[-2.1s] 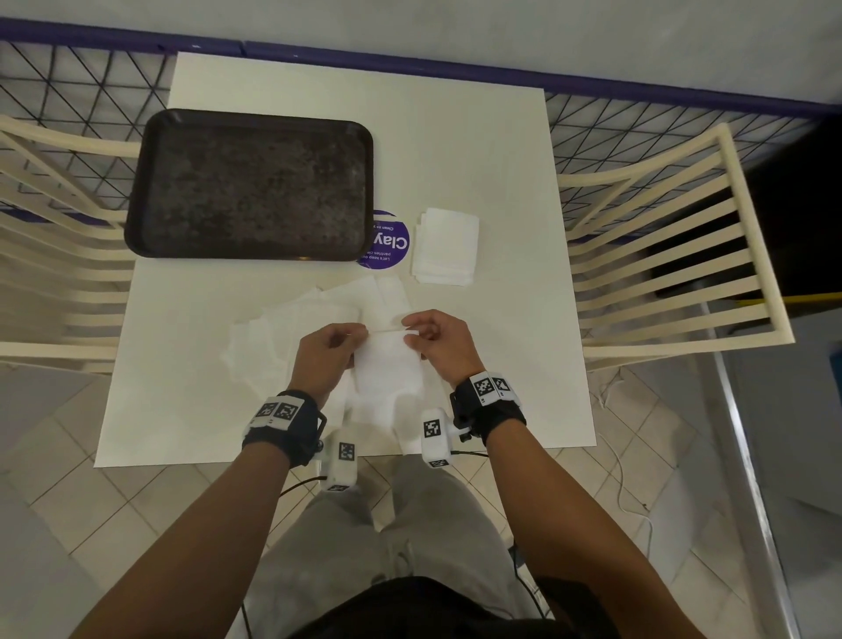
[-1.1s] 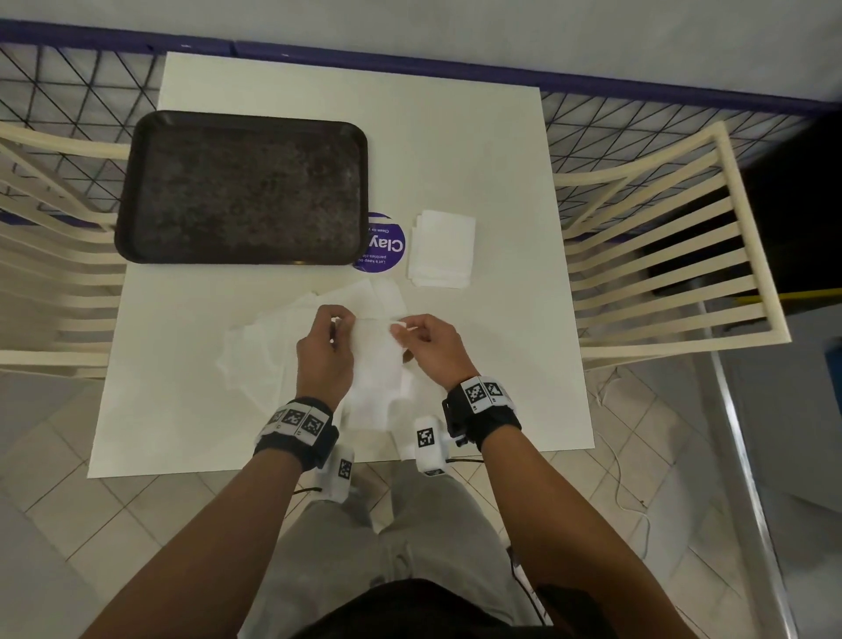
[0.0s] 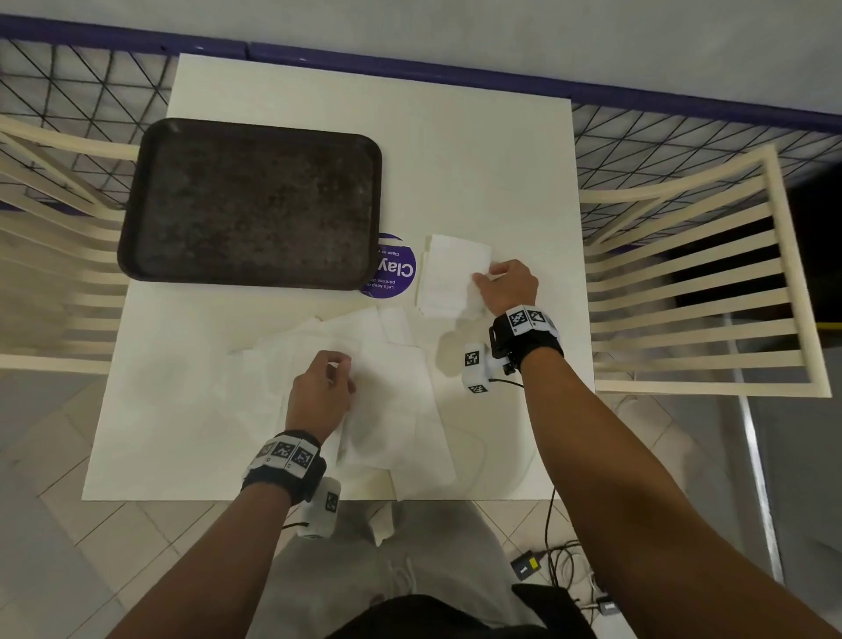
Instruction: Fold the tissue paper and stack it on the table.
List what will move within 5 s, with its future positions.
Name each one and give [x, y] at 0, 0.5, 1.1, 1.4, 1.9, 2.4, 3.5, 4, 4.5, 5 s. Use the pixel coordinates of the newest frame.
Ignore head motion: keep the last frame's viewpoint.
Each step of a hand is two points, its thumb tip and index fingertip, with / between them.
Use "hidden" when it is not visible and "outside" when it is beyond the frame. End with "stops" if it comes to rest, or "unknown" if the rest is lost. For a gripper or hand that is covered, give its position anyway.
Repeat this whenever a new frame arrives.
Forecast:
white tissue paper: [392, 401] [393, 400] [388, 400] [391, 397] [392, 401] [387, 409] [385, 397] [421, 311] [461, 269] [459, 274]
left hand: [343, 361]/[348, 362] [368, 380]/[356, 382] [361, 377]/[358, 384] [367, 384]/[364, 380] [372, 385]/[359, 356] [368, 377]/[370, 369] [350, 362]/[353, 358] [351, 357]/[355, 354] [349, 379]/[356, 379] [370, 377]/[369, 380]
right hand: [478, 274]/[492, 273] [424, 371]/[432, 389] [414, 398]/[418, 401] [424, 393]/[425, 389] [412, 395]/[424, 356] [410, 383]/[410, 377] [411, 365]/[412, 365] [449, 315]/[450, 318] [482, 271]/[488, 274] [462, 342]/[458, 333]

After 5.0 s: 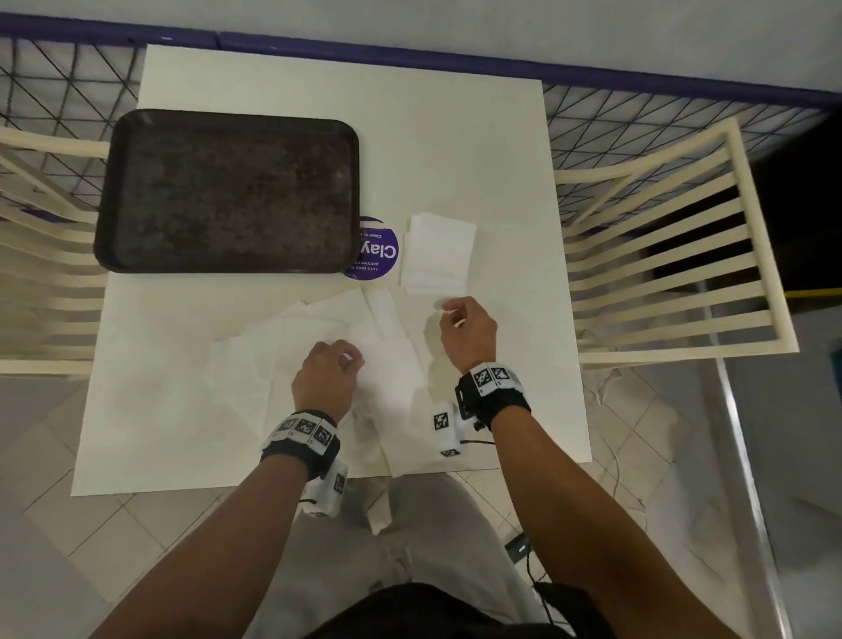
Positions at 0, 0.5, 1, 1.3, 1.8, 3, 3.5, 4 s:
white tissue paper: [397, 399] [390, 392] [382, 380] [376, 364] [373, 382] [368, 390] [377, 357] [443, 241]
left hand: [359, 356]/[359, 359] [343, 355]/[348, 352] [368, 360]/[358, 372] [357, 352]/[361, 357] [339, 371]/[355, 363] [337, 352]/[338, 350] [338, 331]/[340, 322] [328, 344]/[338, 344]
right hand: [448, 318]/[443, 309] [403, 359]/[409, 363] [411, 347]/[413, 345] [398, 365]/[402, 362] [411, 368]/[394, 366] [390, 352]/[390, 357] [400, 353]/[415, 361] [466, 249]/[470, 258]

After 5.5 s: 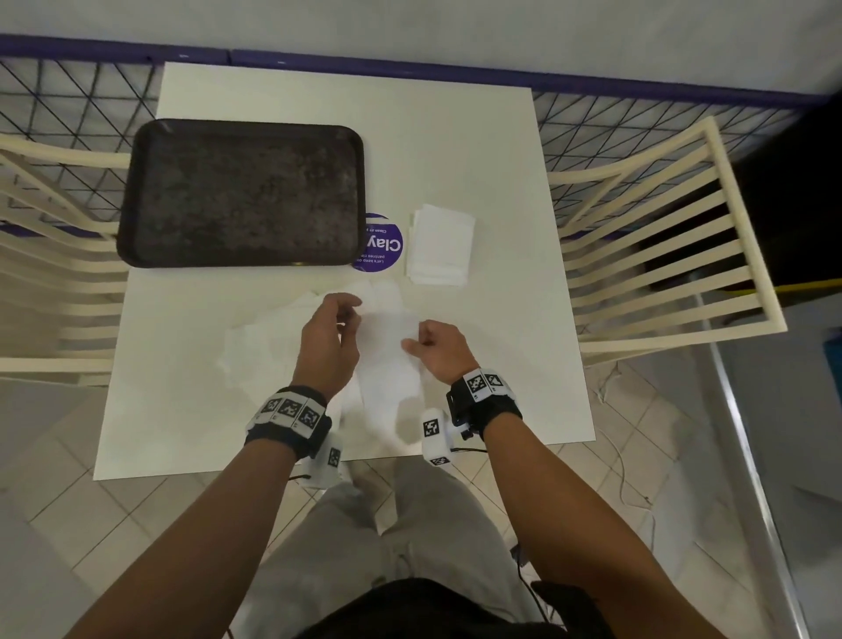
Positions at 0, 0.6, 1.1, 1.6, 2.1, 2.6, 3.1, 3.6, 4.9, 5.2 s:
white tissue paper: [389, 373] [388, 338] [388, 363] [382, 367] [380, 357] [377, 333] [443, 232] [443, 241] stops
white tissue paper: hidden hidden hidden hidden hidden hidden [384, 341] [384, 341] [331, 365] [343, 364]
left hand: [355, 316]/[356, 302] [363, 336]/[368, 340] [343, 343]/[365, 342] [367, 337]/[373, 333] [345, 323]/[352, 322] [340, 308]/[345, 304] [332, 324]/[340, 324] [319, 322]/[329, 321] [288, 355]/[291, 358] [298, 362]/[302, 362]
right hand: [402, 342]/[421, 346] [407, 336]/[418, 336] [427, 337]/[404, 336] [378, 337]/[382, 333] [398, 327]/[400, 327] [394, 333]/[404, 339] [462, 231]/[464, 236] [456, 238]/[479, 227] [357, 353]/[357, 349] [372, 341]/[375, 340]

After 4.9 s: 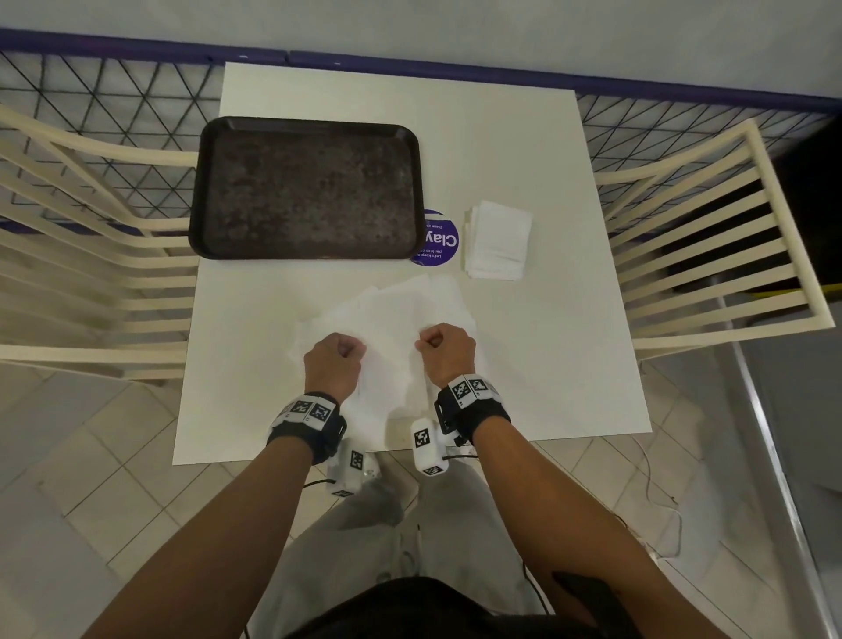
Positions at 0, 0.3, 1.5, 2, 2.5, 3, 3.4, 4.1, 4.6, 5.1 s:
white tissue paper: [395, 356] [406, 355] [433, 334] [414, 319] [401, 339] [406, 328] [404, 317] [410, 305] [494, 232] [497, 236]
left hand: [357, 345]/[359, 348] [366, 352]/[369, 353] [408, 317]/[397, 317] [387, 318]/[394, 319] [368, 321]/[384, 316] [383, 299]/[384, 295] [389, 288]/[395, 288] [380, 270]/[385, 269] [371, 317]/[379, 320] [383, 313]/[374, 317]
right hand: [422, 344]/[421, 340] [436, 333]/[438, 331] [459, 319]/[461, 318] [438, 324]/[446, 325] [448, 320]/[426, 317] [428, 295]/[427, 282] [419, 288]/[419, 291] [435, 296]/[441, 301] [521, 222]/[523, 225] [524, 229]/[537, 218]

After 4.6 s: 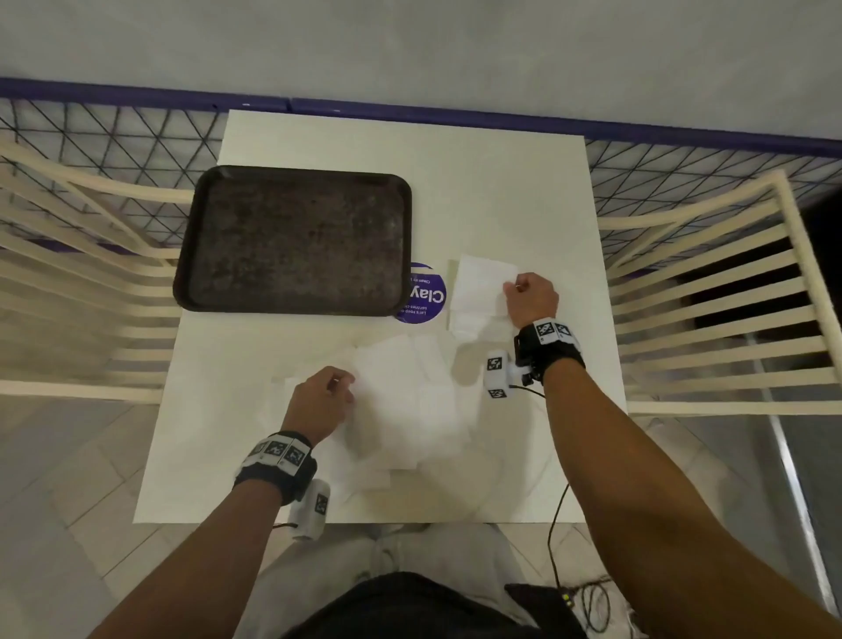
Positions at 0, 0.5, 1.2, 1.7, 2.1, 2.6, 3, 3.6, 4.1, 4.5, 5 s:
white tissue paper: [387, 395] [387, 395] [384, 400] [382, 386] [376, 395] [378, 399] [373, 400] [376, 380] [416, 324] [486, 281] [489, 290]
left hand: [344, 380]/[353, 383] [358, 375]/[349, 378] [356, 368]/[352, 371] [362, 378]/[347, 362] [362, 381]/[354, 346] [360, 371]/[358, 360] [367, 373]/[364, 371] [342, 349]/[345, 350] [352, 338]/[356, 341] [352, 354]/[355, 359] [351, 354]/[356, 359]
right hand: [510, 285]/[513, 285] [512, 292]/[526, 281] [409, 381]/[413, 385] [412, 377]/[417, 379] [402, 383]/[406, 352] [396, 372]/[396, 362] [375, 372]/[385, 363] [404, 346]/[405, 348] [446, 317]/[448, 323] [513, 276]/[516, 278] [506, 282]/[530, 277]

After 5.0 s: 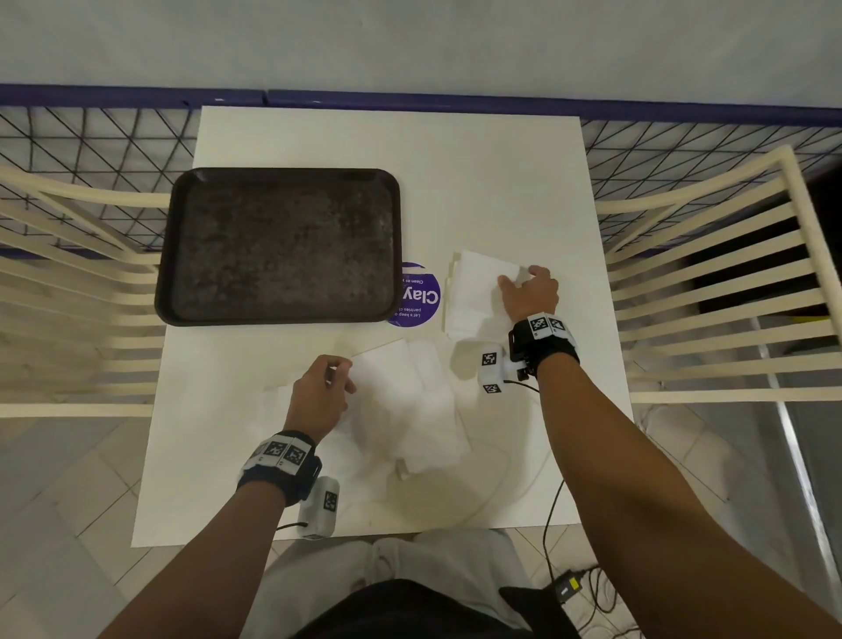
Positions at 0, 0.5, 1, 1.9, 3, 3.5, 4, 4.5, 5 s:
white tissue paper: [484, 289] [473, 303] stops
white tissue paper: [401, 402] [401, 402] [401, 402] [366, 418] [352, 393] [353, 419] [353, 413] [351, 409] [363, 392]
left hand: [343, 364]/[349, 368] [332, 371]/[338, 375] [330, 371]/[336, 375] [326, 402]/[312, 386] [330, 393]/[331, 388] [319, 406]/[333, 397] [331, 383]/[333, 387] [325, 377]/[331, 379] [326, 358]/[334, 359]
right hand: [502, 279]/[527, 272] [487, 280]/[508, 235] [468, 350]/[465, 264] [388, 395]/[392, 379] [375, 386]/[381, 385] [399, 392]/[374, 392] [371, 388]/[372, 365] [365, 374]/[370, 373] [380, 374]/[387, 380]

